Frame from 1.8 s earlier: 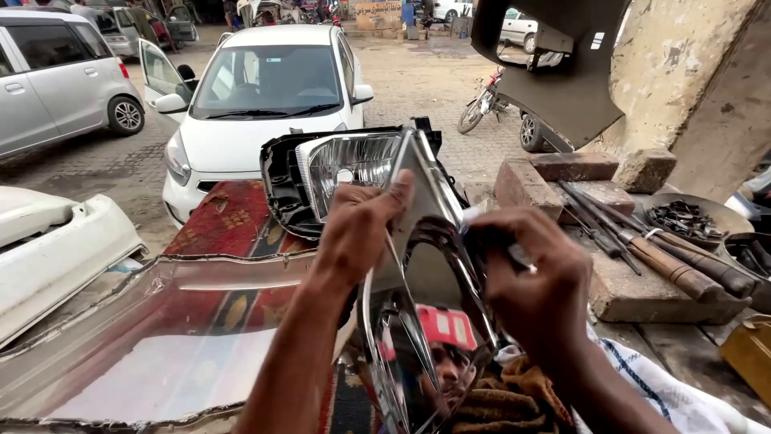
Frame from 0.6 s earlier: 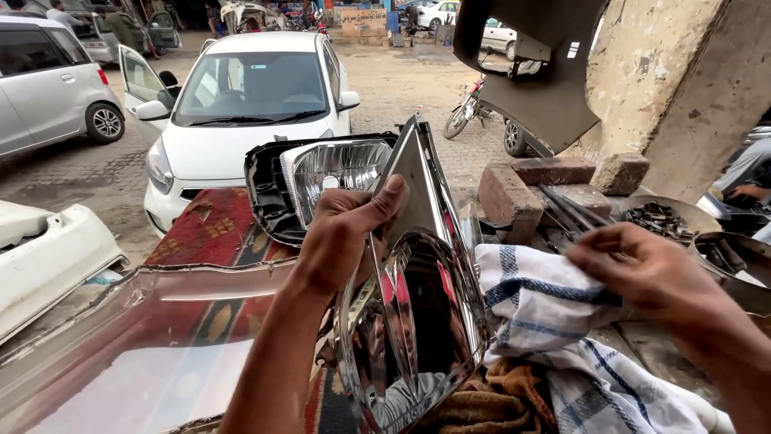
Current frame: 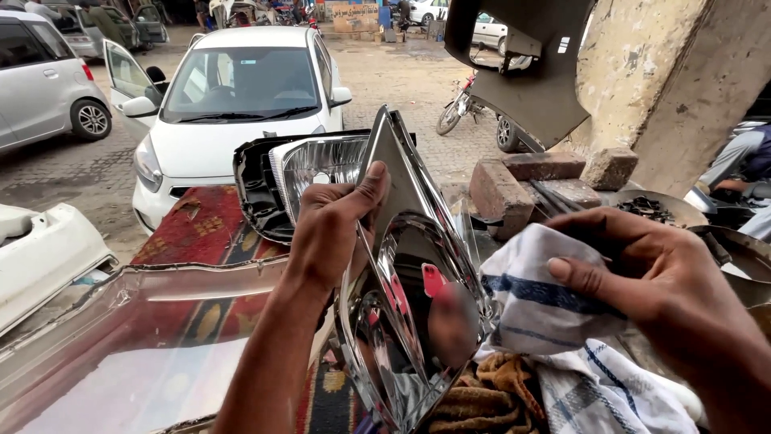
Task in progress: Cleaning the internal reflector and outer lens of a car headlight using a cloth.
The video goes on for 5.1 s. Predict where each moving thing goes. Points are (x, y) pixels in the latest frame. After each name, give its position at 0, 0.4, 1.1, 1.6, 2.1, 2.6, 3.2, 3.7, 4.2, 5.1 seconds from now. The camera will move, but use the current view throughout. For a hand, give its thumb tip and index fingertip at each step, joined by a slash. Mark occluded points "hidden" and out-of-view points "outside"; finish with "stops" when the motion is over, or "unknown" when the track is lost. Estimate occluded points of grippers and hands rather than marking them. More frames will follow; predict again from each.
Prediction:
white cloth with blue stripes: (560, 319) (576, 345) (582, 357) (543, 349) (587, 364) (596, 368) (604, 379) (608, 384) (599, 385) (593, 370)
left hand: (381, 169)/(360, 230) (388, 167)/(364, 234) (373, 170)/(371, 226) (371, 161)/(368, 226) (379, 162)/(366, 232) (392, 171)/(384, 232) (387, 174)/(376, 233) (384, 175)/(372, 235) (374, 173)/(377, 213) (360, 164)/(375, 202)
right hand: (552, 270)/(544, 235) (443, 316)/(440, 273) (483, 327)/(463, 301) (528, 289)/(533, 252) (464, 323)/(447, 291) (453, 305)/(443, 275) (457, 295)/(439, 282) (452, 295)/(426, 275) (450, 309)/(438, 287) (453, 322)/(425, 298)

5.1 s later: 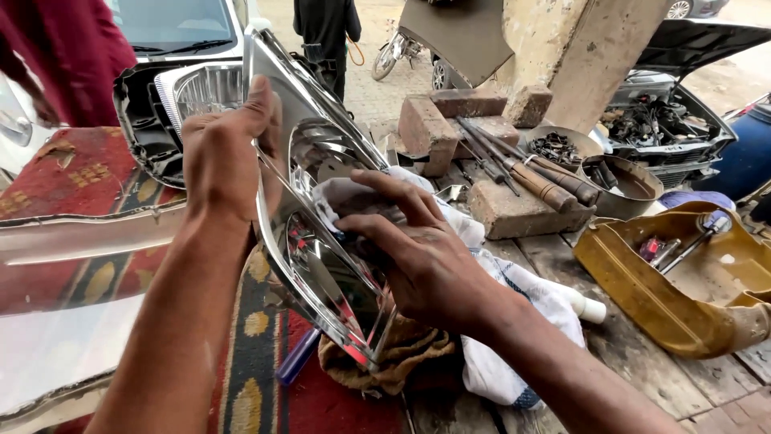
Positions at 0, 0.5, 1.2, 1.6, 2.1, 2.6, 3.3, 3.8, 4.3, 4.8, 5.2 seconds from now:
chrome headlight reflector: (317, 203) (310, 198) (309, 181) (298, 179) (300, 184) (311, 170) (329, 173) (320, 165) (319, 157) (333, 200) (384, 260)
white cloth with blue stripes: (500, 280) (498, 285) (508, 293) (506, 296) (503, 294) (479, 266) (510, 311) (479, 275) (477, 266) (489, 277) (494, 285)
left hand: (261, 83)/(283, 128) (241, 82)/(259, 133) (225, 66)/(241, 135) (194, 59)/(238, 131) (189, 77)/(217, 119) (192, 53)/(225, 143) (222, 64)/(253, 139) (166, 48)/(217, 123) (207, 64)/(247, 85) (255, 65)/(277, 113) (392, 155)/(346, 208)
right hand: (374, 251)/(342, 228) (385, 258)/(346, 238) (395, 229)/(386, 198) (388, 222)/(376, 202) (380, 260)/(371, 235) (501, 193)/(493, 179) (429, 193)/(417, 174) (479, 197)/(474, 189) (504, 186)/(513, 149) (506, 179)/(498, 169) (466, 172)/(449, 147)

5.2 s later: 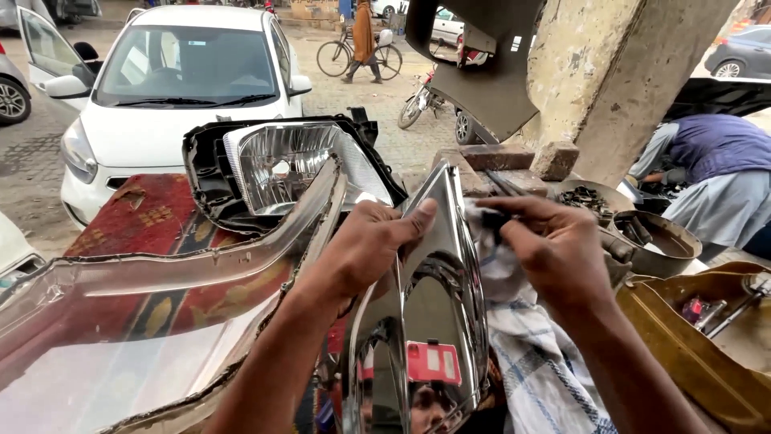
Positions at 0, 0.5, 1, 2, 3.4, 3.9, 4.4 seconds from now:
chrome headlight reflector: (424, 307) (436, 312) (463, 220) (358, 195) (370, 235) (392, 217) (423, 171)
white cloth with blue stripes: (530, 338) (539, 355) (529, 351) (514, 331) (509, 324) (514, 344) (501, 332)
left hand: (433, 211)/(391, 258) (442, 206)/(422, 257) (359, 157)/(442, 191) (275, 126)/(279, 109) (337, 168)/(336, 174) (329, 118)/(352, 105) (411, 201)/(381, 213)
right hand: (501, 228)/(485, 205) (476, 219)/(464, 233) (557, 205)/(540, 211) (505, 243)/(496, 243) (502, 247)/(480, 231) (467, 242)/(461, 226) (462, 222)/(454, 212)

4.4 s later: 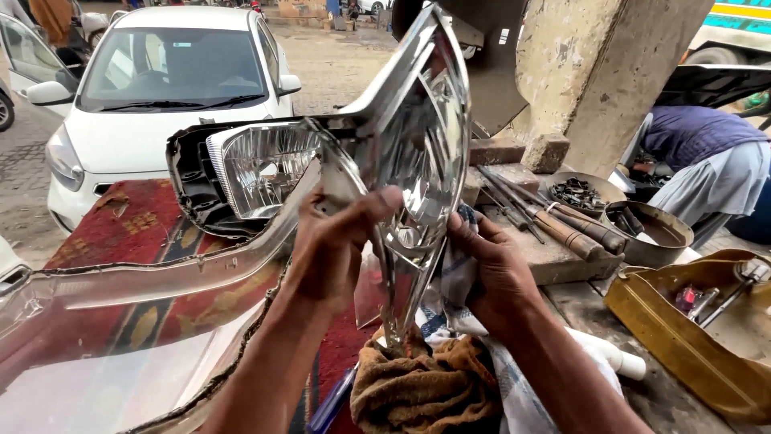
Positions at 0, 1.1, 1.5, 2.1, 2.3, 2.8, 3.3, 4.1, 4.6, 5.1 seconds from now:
chrome headlight reflector: (407, 169) (434, 182) (427, 193) (425, 195) (417, 201) (433, 200) (426, 199) (429, 204) (451, 217) (430, 206)
white cloth with blue stripes: (494, 332) (529, 386) (500, 364) (545, 367) (526, 342) (530, 338) (528, 340) (549, 364) (547, 384) (531, 343)
left hand: (394, 201)/(364, 215) (415, 249)/(426, 196) (401, 247)/(407, 219) (407, 250)/(407, 201) (396, 251)/(375, 233) (405, 263)/(417, 185) (396, 255)/(370, 252) (396, 263)/(370, 216) (419, 271)/(421, 198) (406, 260)/(406, 196)
right hand: (450, 220)/(443, 210) (431, 272)/(405, 258) (488, 259)/(472, 238) (430, 269)/(417, 248) (418, 294)/(396, 281) (396, 315)/(380, 278) (417, 308)/(395, 259) (424, 280)/(423, 259) (450, 290)/(427, 286) (411, 323)/(389, 282)

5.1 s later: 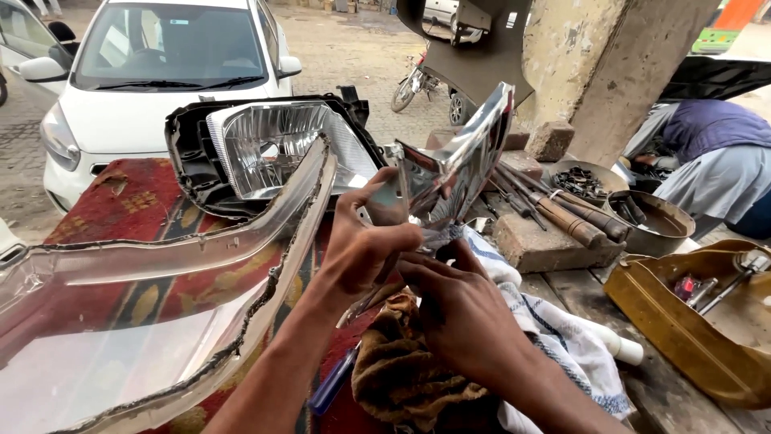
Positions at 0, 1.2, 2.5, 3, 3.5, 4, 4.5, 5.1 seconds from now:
chrome headlight reflector: (440, 187) (429, 191) (419, 193) (427, 185) (428, 181) (439, 196) (414, 188) (430, 182)
white cloth with blue stripes: (536, 325) (535, 321) (515, 324) (537, 328) (528, 319) (532, 320) (509, 295) (509, 316)
left hand: (414, 241)/(414, 177) (412, 238)/(419, 189) (400, 232)/(378, 201) (408, 238)/(393, 176) (408, 231)/(382, 191) (415, 242)/(399, 174) (402, 222)/(383, 213) (410, 230)/(368, 186)
right hand: (416, 304)/(395, 264) (437, 283)/(406, 251) (520, 250)/(509, 237) (417, 307)/(404, 226) (420, 307)/(407, 258) (443, 292)/(418, 279) (530, 263)/(524, 252) (508, 243)/(520, 236)

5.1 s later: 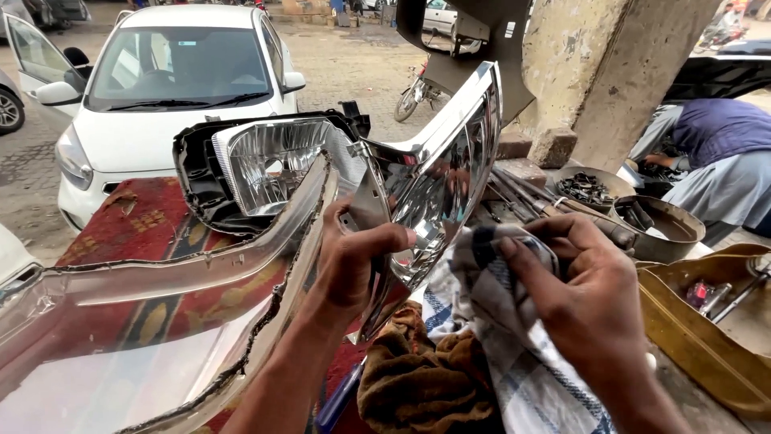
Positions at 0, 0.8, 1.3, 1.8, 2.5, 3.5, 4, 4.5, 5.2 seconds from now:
chrome headlight reflector: (428, 193) (418, 197) (435, 209) (429, 201) (434, 206) (433, 205) (440, 201) (452, 206) (433, 202)
white cloth with blue stripes: (512, 325) (538, 335) (548, 346) (565, 367) (557, 342) (544, 343) (497, 317) (478, 303) (524, 331)
left hand: (408, 242)/(368, 198) (399, 245)/(363, 202) (408, 257)/(390, 229) (394, 256)/(371, 224) (399, 258)/(372, 213) (406, 258)/(373, 208) (410, 260)/(374, 203) (414, 265)/(396, 191) (400, 259)/(382, 194)
right hand: (508, 252)/(520, 244) (414, 330)/(400, 261) (433, 314)/(405, 276) (453, 274)/(465, 258) (409, 287)/(396, 267) (424, 302)/(397, 266) (485, 296)/(469, 304) (482, 300)/(466, 306) (409, 309)/(396, 265)

